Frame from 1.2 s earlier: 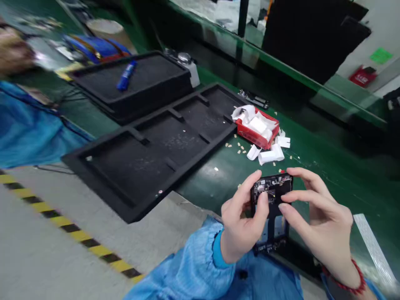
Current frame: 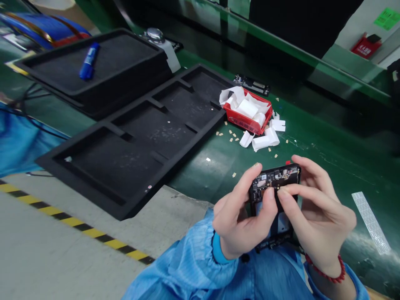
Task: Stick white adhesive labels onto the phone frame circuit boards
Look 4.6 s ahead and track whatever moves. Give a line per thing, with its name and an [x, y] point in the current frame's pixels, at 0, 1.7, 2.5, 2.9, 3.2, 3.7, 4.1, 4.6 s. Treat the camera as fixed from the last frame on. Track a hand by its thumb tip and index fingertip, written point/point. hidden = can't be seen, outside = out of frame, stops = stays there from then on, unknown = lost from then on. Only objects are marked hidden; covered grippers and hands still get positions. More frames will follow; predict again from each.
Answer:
black phone frame with circuit board: [276, 207] [211, 199] [252, 211] [258, 210] [260, 211] [253, 201] [265, 231] [269, 230]
small white adhesive label sheet: hidden [266, 185] [274, 193] [278, 195] [281, 196] [286, 191] [297, 199] hidden
left hand: [267, 192]/[259, 166] [201, 170]/[200, 154] [267, 189]/[270, 190] [266, 188]/[270, 190] [268, 187]/[272, 190] [260, 174]/[267, 172] [274, 199]/[287, 175] [283, 196]/[274, 162]
right hand: [279, 192]/[281, 194] [299, 180]/[292, 177] [276, 191]/[272, 187] [279, 190]/[274, 190] [283, 188]/[282, 189] [297, 183]/[297, 187] [291, 176]/[285, 166] [298, 191]/[297, 202]

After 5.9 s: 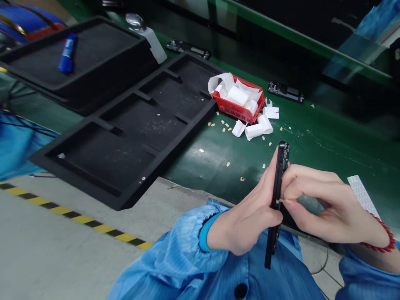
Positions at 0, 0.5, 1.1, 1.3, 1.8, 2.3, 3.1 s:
black phone frame with circuit board: [277, 204] [275, 201] [272, 196] [272, 196] [271, 190] [268, 197] outside
right hand: [283, 202]/[294, 218] [282, 201]/[292, 217] [283, 204]/[280, 203] [280, 198]/[279, 197] [278, 192]/[275, 197] [292, 201]/[310, 171] outside

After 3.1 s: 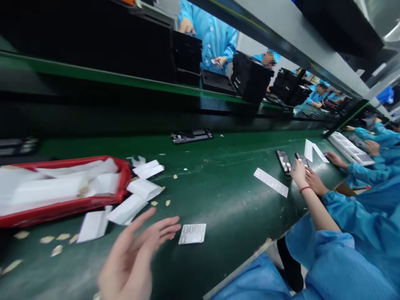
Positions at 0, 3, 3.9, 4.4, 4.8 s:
black phone frame with circuit board: hidden [180, 220] outside outside outside
left hand: [163, 222]/[158, 208] [171, 258]/[184, 251] outside outside/[61, 290] outside/[61, 294]
right hand: [290, 158]/[290, 159] [184, 235]/[180, 235] [61, 174]/[52, 176] [21, 183]/[24, 184] outside

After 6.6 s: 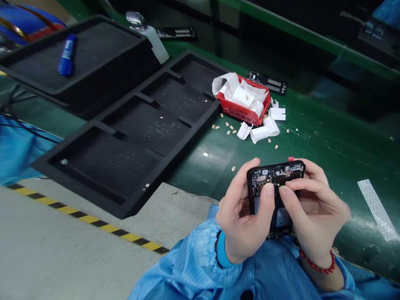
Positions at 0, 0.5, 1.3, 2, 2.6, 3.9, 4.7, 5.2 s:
black phone frame with circuit board: [275, 200] [275, 210] [243, 191] [271, 189] [273, 195] [290, 203] [295, 208] [295, 208]
small white adhesive label sheet: hidden hidden [289, 177] [284, 185] [282, 188] hidden [277, 177] [277, 177]
left hand: [269, 184]/[259, 159] [261, 181]/[269, 167] [238, 163]/[241, 164] [280, 180]/[279, 182] [281, 184]/[281, 189] [281, 181]/[296, 179] [302, 210]/[302, 165] [299, 206]/[300, 166]
right hand: [278, 188]/[284, 190] [278, 179]/[283, 181] [287, 180]/[285, 174] [297, 187]/[297, 183] [302, 188]/[302, 189] [290, 192]/[294, 199] [292, 212]/[305, 219] [291, 213]/[305, 219]

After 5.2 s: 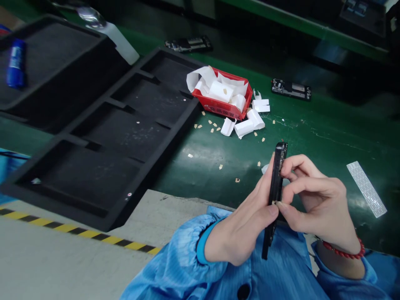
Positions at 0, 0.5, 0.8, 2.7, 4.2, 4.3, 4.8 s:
black phone frame with circuit board: [274, 200] [273, 201] [271, 194] [341, 152] outside stops
black phone frame with circuit board: hidden hidden hidden hidden [267, 145] [264, 153] [262, 168]
left hand: [276, 198]/[280, 157] [275, 198]/[281, 159] [274, 191]/[274, 156] [263, 151]/[264, 139] [258, 149]/[260, 143] [255, 157]/[253, 142] [245, 176]/[255, 169]
right hand: [272, 205]/[283, 210] [272, 201]/[280, 206] [284, 205]/[286, 202] [354, 165]/[344, 157] [269, 165]/[277, 130] [268, 161]/[272, 139] [251, 168]/[247, 168]

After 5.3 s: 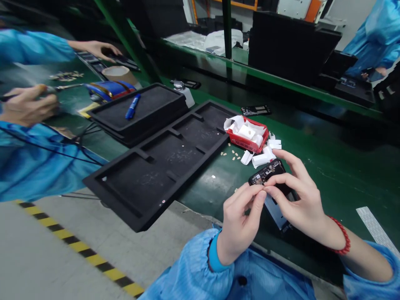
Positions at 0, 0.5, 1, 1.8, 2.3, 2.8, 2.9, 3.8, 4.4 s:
black phone frame with circuit board: [274, 194] [253, 199] [241, 221] [265, 210] [266, 212] [267, 210] [268, 210] [267, 210] [227, 200]
left hand: [262, 192]/[270, 191] [238, 186]/[236, 181] [230, 181]/[227, 169] [260, 193]/[257, 172] [259, 199]/[253, 174] [261, 201]/[252, 176] [264, 201]/[252, 174] [265, 196]/[255, 172] [234, 195]/[206, 167]
right hand: [268, 185]/[267, 187] [253, 126]/[255, 131] [247, 125]/[248, 125] [269, 201]/[271, 199] [271, 200]/[271, 206] [270, 197]/[271, 203] [271, 198]/[271, 202] [271, 197]/[276, 192] [286, 199]/[287, 184]

